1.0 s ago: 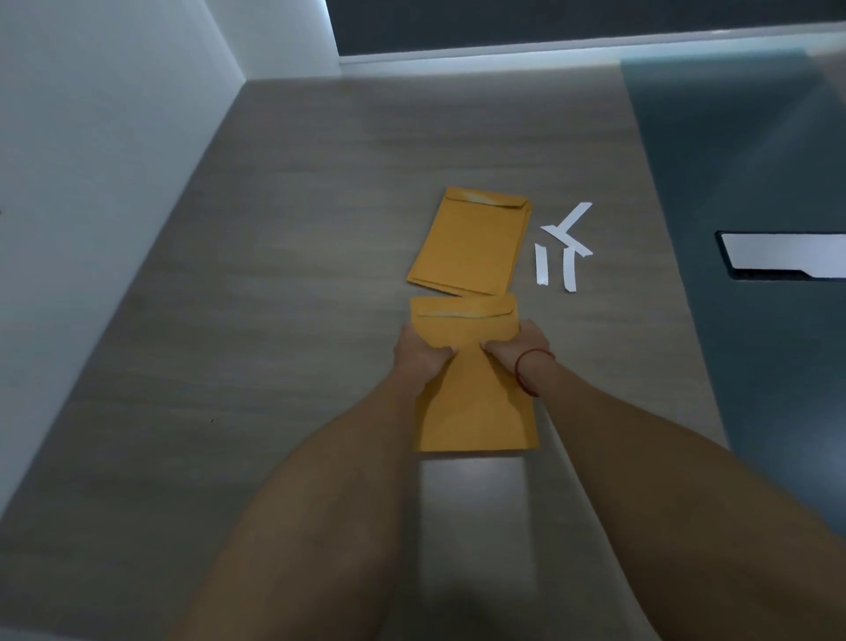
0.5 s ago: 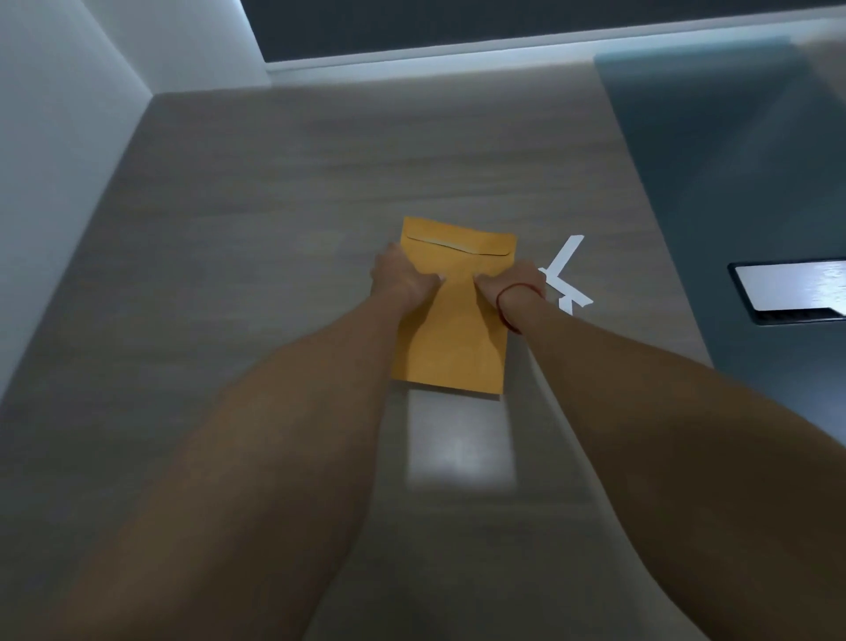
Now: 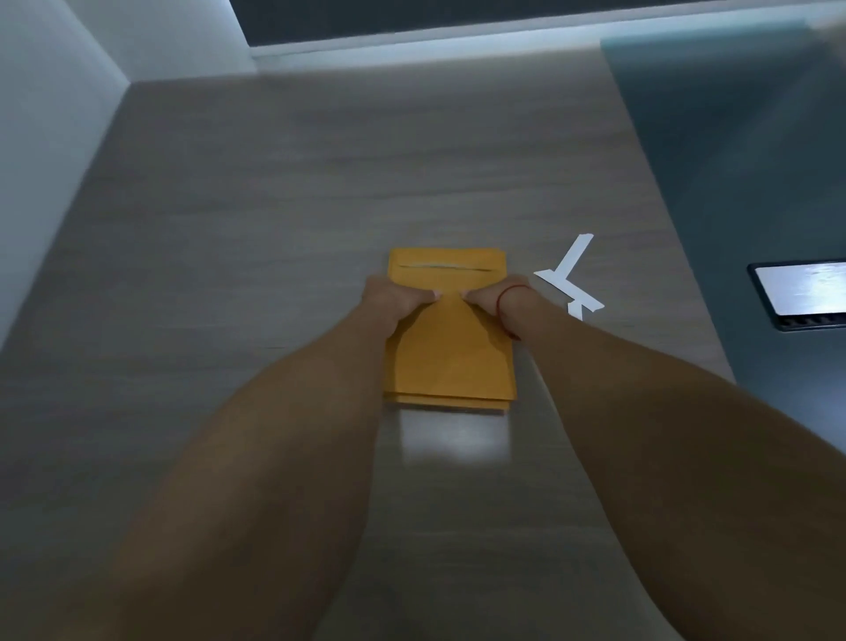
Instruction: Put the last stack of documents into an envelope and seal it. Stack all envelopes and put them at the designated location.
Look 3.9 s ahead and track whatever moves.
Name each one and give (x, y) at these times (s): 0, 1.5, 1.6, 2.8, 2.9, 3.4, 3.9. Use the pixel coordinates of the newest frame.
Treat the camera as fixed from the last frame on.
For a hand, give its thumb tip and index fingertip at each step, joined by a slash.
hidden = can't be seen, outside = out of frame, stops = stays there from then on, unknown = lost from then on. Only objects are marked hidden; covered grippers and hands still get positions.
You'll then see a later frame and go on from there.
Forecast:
yellow envelope: (449, 325) (427, 391) (361, 434) hidden hidden hidden hidden
stack of yellow envelopes: (449, 336) (429, 428) (359, 487) hidden hidden hidden hidden
left hand: (443, 290)/(387, 288) (379, 408)/(321, 392) (292, 448)/(227, 429) unknown
right hand: (458, 289)/(483, 299) (453, 420)/(506, 358) (386, 461)/(452, 371) unknown

